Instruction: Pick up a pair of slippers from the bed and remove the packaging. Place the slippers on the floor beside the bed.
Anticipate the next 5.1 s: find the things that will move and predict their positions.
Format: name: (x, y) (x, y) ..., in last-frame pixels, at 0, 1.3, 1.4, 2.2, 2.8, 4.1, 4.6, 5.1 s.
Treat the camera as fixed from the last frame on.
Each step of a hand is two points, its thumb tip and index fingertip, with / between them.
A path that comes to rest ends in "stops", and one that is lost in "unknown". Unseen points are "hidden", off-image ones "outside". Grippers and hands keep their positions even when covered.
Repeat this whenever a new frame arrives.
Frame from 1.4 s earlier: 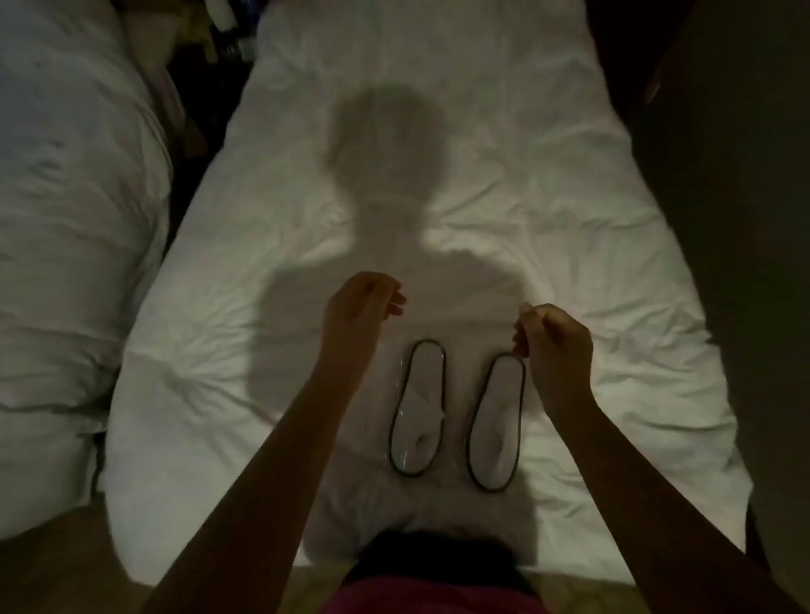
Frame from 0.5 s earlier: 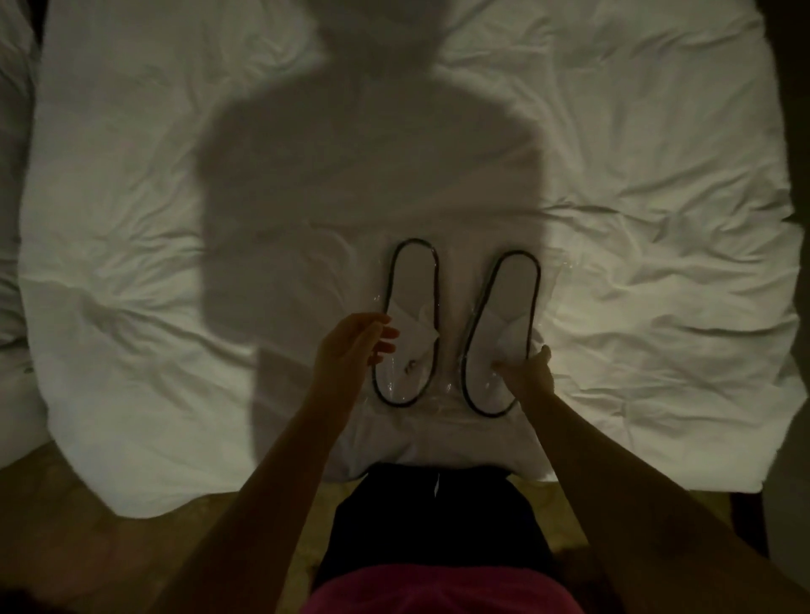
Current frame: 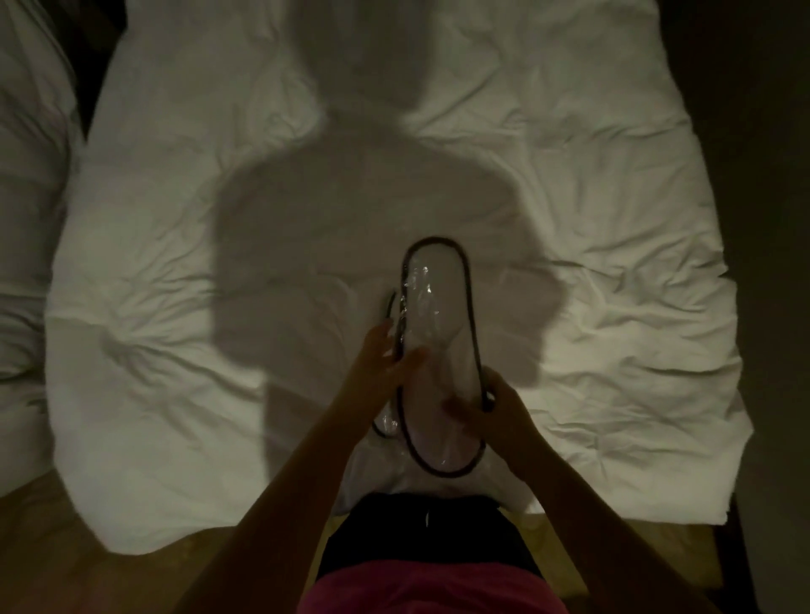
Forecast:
white slipper with dark trim: (439, 357) (410, 427) (406, 429) (497, 246) (544, 391) (482, 371) (458, 389) (692, 476)
white slipper with dark trim and flower logo: hidden hidden hidden hidden (483, 414) (556, 373) (596, 419) outside
clear plastic slipper bag: (439, 354) (413, 412) (409, 414) (413, 442) (417, 441) (572, 366) stops
left hand: (423, 349)/(407, 325) (419, 413)/(407, 381) (416, 415)/(405, 384) (386, 449)/(393, 432) (422, 369)/(423, 375) (454, 358)/(454, 353) (434, 362)/(430, 353) (649, 432)/(633, 411)
right hand: (441, 403)/(457, 377) (450, 286)/(452, 279) (444, 300)/(443, 280) (537, 185)/(517, 195) (573, 312)/(566, 323) (552, 372)/(511, 360) (590, 405)/(623, 426) (785, 519)/outside

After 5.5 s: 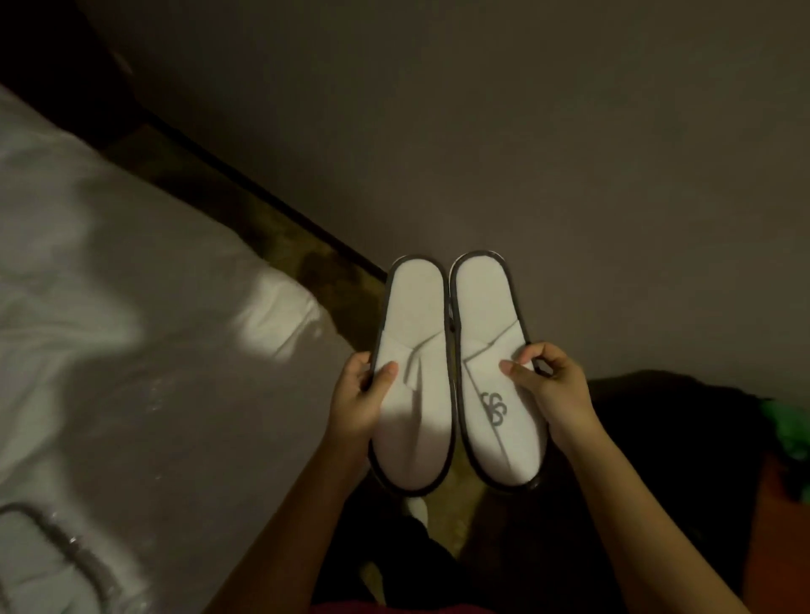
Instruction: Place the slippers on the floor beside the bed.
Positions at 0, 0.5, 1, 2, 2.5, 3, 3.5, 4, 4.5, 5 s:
white slipper with dark trim: (413, 375) (400, 290) (353, 243) (376, 346) (368, 354) (360, 361) (357, 333) hidden hidden hidden
white slipper with dark trim and flower logo: (495, 371) (462, 276) (399, 217) (391, 325) (382, 336) (374, 345) (365, 321) hidden hidden hidden
left hand: (392, 370)/(389, 363) (381, 290)/(373, 289) (339, 253)/(332, 256) (374, 350)/(370, 354) unknown
right hand: (501, 368)/(519, 368) (469, 273)/(479, 242) (406, 222)/(404, 198) (394, 320)/(391, 316) unknown

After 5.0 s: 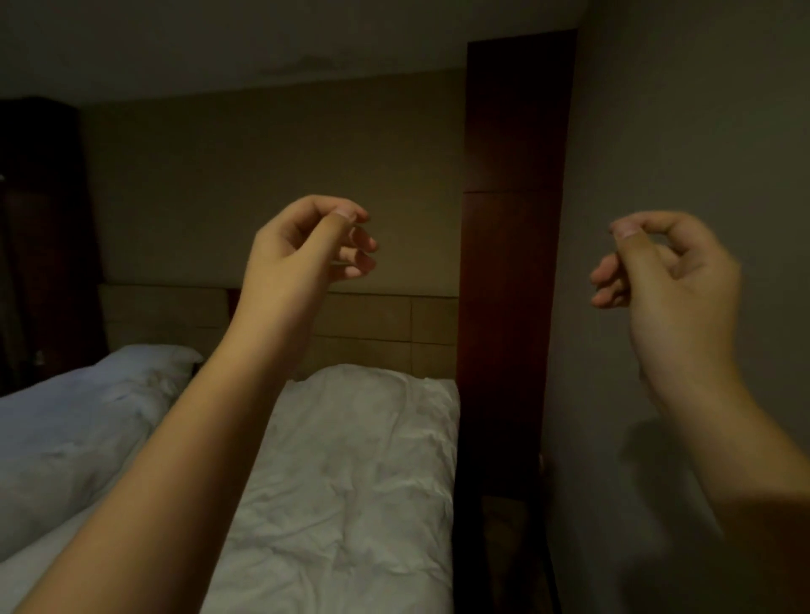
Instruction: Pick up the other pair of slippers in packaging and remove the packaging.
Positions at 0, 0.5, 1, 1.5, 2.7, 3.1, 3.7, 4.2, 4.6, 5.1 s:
white slipper with dark trim and folded strap: outside outside outside outside outside outside (8, 500) outside outside (52, 462)
clear plastic slipper bag: outside outside outside outside outside outside (15, 498) outside outside outside
left hand: (348, 210)/(372, 215) (50, 291)/(79, 296) outside outside outside outside (23, 495)/(30, 490) outside outside outside
right hand: (630, 214)/(620, 223) (366, 294)/(354, 298) outside outside outside outside (77, 441)/(89, 433) (38, 457)/(62, 451) (18, 424)/(56, 425) (81, 417)/(119, 409)

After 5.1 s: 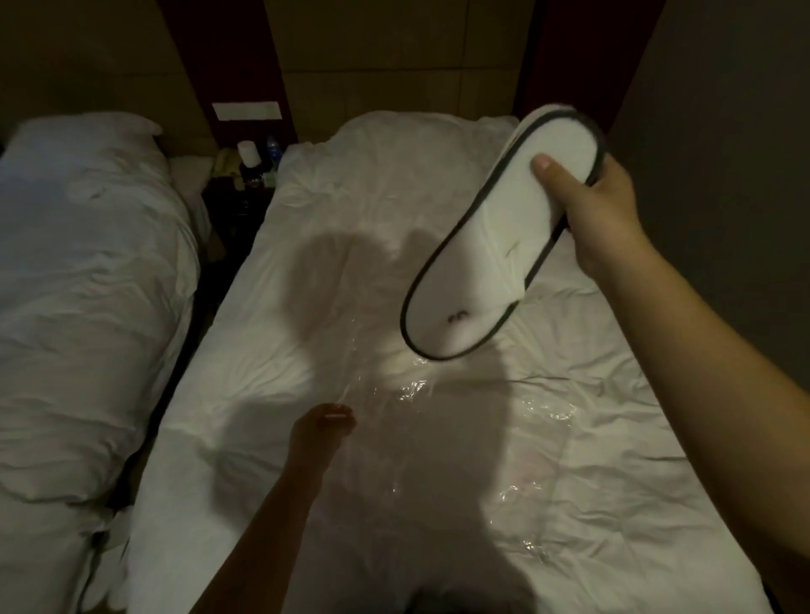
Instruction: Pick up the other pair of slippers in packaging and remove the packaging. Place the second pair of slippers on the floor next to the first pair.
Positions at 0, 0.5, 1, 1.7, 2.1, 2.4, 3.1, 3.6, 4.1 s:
white slipper with dark trim and folded strap: (500, 238) (486, 442) (499, 499) (489, 488) (502, 473) (534, 467) (279, 582) outside (108, 557)
white slipper with dark trim and small logo: hidden hidden hidden (471, 399) (447, 461) (457, 508) outside outside outside
clear plastic slipper bag: (373, 405) (418, 422) (412, 447) (412, 447) (412, 447) (412, 447) (412, 447) hidden hidden
left hand: (358, 421)/(353, 412) (399, 440)/(396, 439) (443, 453)/(427, 444) (465, 442)/(491, 451) (401, 459)/(407, 457) (453, 465)/(450, 475) outside outside outside
right hand: (536, 160)/(556, 143) (496, 371)/(503, 363) (510, 420)/(516, 413) (502, 382)/(506, 375) (516, 368)/(518, 361) (521, 367)/(521, 357) (180, 496)/(187, 487) (45, 534)/(28, 551) (36, 451)/(31, 466)

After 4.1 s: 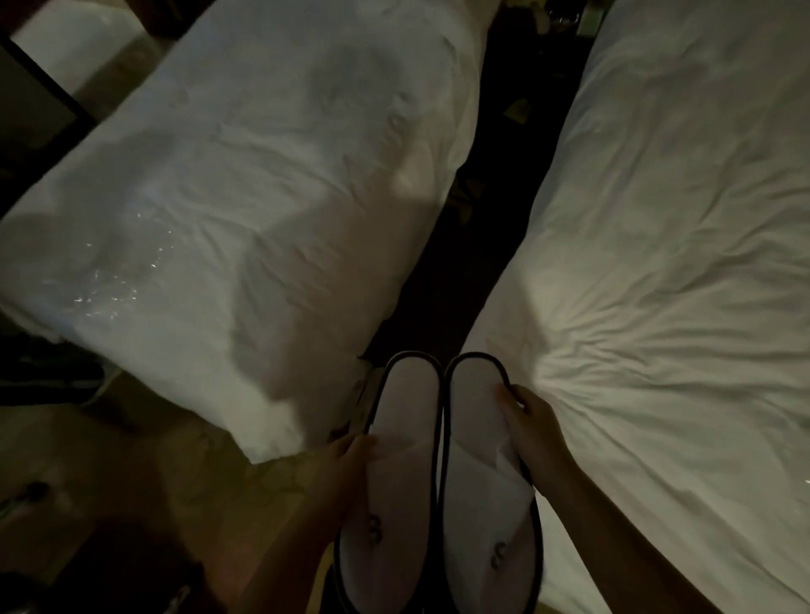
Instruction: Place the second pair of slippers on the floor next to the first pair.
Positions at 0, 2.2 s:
white slipper with dark trim and folded strap: (489, 487) (437, 420)
white slipper with dark trim and small logo: (394, 487) (412, 408)
left hand: (372, 435)/(379, 442) (404, 386)/(403, 383)
right hand: (496, 383)/(484, 395) (446, 395)/(459, 396)

